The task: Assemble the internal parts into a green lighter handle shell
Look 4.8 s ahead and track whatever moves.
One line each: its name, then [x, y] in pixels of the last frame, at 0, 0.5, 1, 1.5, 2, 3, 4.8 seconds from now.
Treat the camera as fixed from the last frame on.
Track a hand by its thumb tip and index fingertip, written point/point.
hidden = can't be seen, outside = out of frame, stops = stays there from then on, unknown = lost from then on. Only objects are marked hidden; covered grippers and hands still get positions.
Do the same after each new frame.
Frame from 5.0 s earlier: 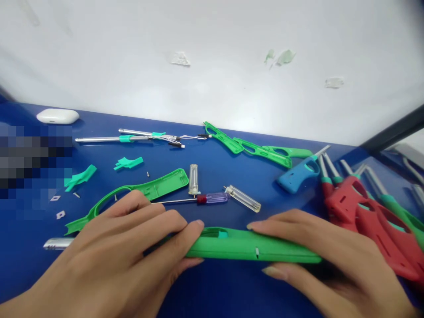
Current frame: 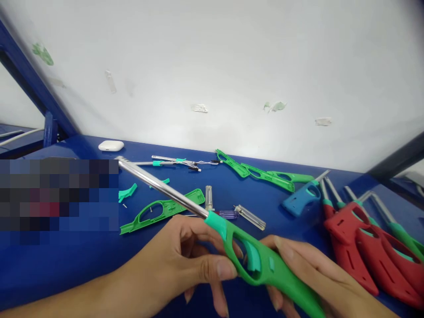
green utility lighter: [245, 252] [241, 271] [220, 271] [220, 273] [220, 273] [220, 273] [258, 262]
screwdriver with purple and red handle: [220, 214] [220, 214] [220, 214] [212, 223] [242, 207] [308, 199] [397, 218]
small metal screw: [151, 209] [151, 209] [151, 209] hidden hidden [184, 227] [292, 238]
left hand: [252, 280]/[247, 281] outside [119, 218]/[147, 212] [146, 206]/[153, 211] [145, 202]/[154, 203] [183, 237]/[187, 235] [292, 242]/[303, 246]
right hand: [272, 241]/[247, 263] [277, 278]/[257, 253] [267, 258]/[247, 242] [232, 218]/[227, 217] [272, 209]/[264, 202] [320, 179]/[309, 171] [407, 190]/[418, 176]

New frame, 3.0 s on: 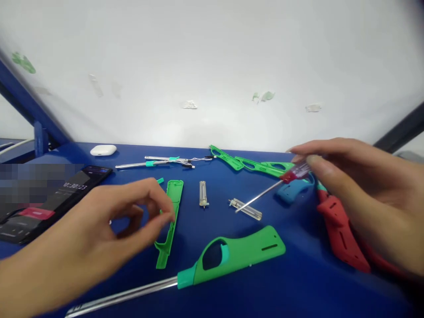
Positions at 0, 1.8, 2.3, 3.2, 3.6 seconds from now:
green utility lighter: [215, 262] [254, 249] [257, 250] [256, 252] [247, 261]
screwdriver with purple and red handle: [287, 178] [362, 185] [352, 188] [333, 194] [336, 192]
small metal screw: [173, 220] [282, 221] [281, 222] [282, 228] [283, 226]
left hand: [173, 230]/[177, 228] [284, 225]/[293, 228] [282, 227]/[292, 232] [281, 231]/[290, 233] [280, 229]/[287, 233]
right hand: [304, 159]/[293, 153] [383, 159]/[394, 143] unknown

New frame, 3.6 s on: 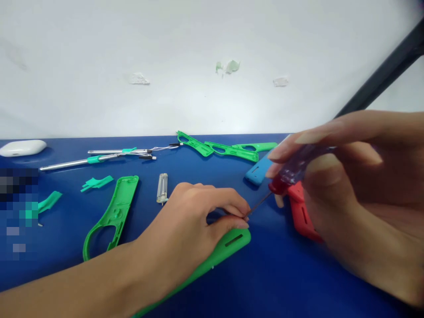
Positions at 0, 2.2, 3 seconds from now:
green utility lighter: [215, 256] [246, 248] [236, 247]
left hand: [243, 220]/[250, 224] [239, 266]/[235, 259] [240, 258]/[241, 250]

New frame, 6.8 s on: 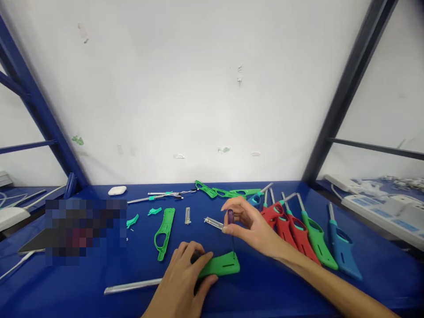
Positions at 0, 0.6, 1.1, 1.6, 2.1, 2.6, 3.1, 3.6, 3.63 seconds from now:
green utility lighter: [204, 268] [197, 262] [198, 262] [197, 262] [202, 258] [194, 246] [198, 245] [223, 206] [223, 206]
screwdriver with purple and red handle: [232, 226] [235, 213] [228, 209] [219, 209] [223, 214] stops
green lighter handle shell half: [164, 231] [164, 231] [164, 231] [164, 231] [164, 231] [164, 231] [164, 231] [168, 221] [168, 221]
left hand: [208, 269]/[214, 250] [201, 264]/[207, 250] [199, 269]/[208, 249] [200, 270]/[209, 247] [198, 261]/[206, 243] [171, 249]/[192, 235] [177, 239]/[193, 229] [173, 236]/[181, 224] [173, 236]/[181, 223]
right hand: [222, 226]/[219, 216] [222, 220]/[227, 218] [220, 218]/[223, 217] [217, 235]/[216, 232] [207, 274]/[197, 244] [212, 259]/[197, 242] [213, 259]/[198, 234] [224, 207]/[222, 200] [224, 206]/[223, 200]

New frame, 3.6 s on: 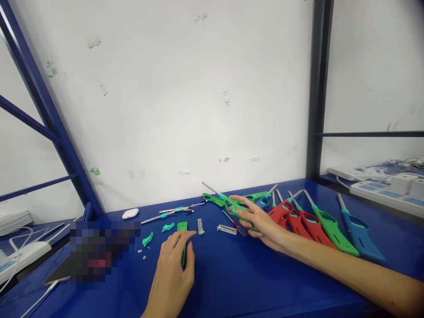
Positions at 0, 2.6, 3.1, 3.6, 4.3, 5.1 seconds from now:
green utility lighter: [233, 209] hidden hidden [326, 217] [319, 225] [317, 229]

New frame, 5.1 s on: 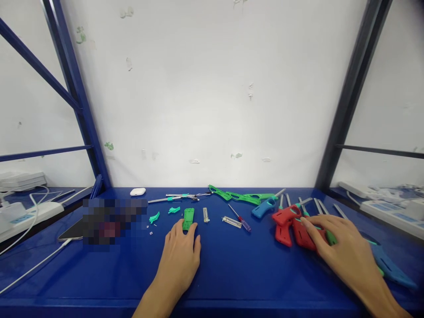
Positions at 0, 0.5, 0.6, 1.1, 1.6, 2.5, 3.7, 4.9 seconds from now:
green utility lighter: [329, 235] [336, 226] stops
left hand: [198, 240]/[195, 225] [198, 240]/[195, 225] [197, 239]/[195, 225] [194, 237]/[194, 225] [194, 236]/[195, 225] [191, 235]/[193, 225] [191, 235]/[194, 225] [194, 239]/[195, 225]
right hand: [305, 224]/[305, 225] [299, 231]/[297, 231] [298, 231]/[295, 230] [297, 232]/[294, 231] [296, 232]/[293, 231] [214, 218]/[216, 213] [211, 226]/[205, 218] [209, 230]/[207, 224]

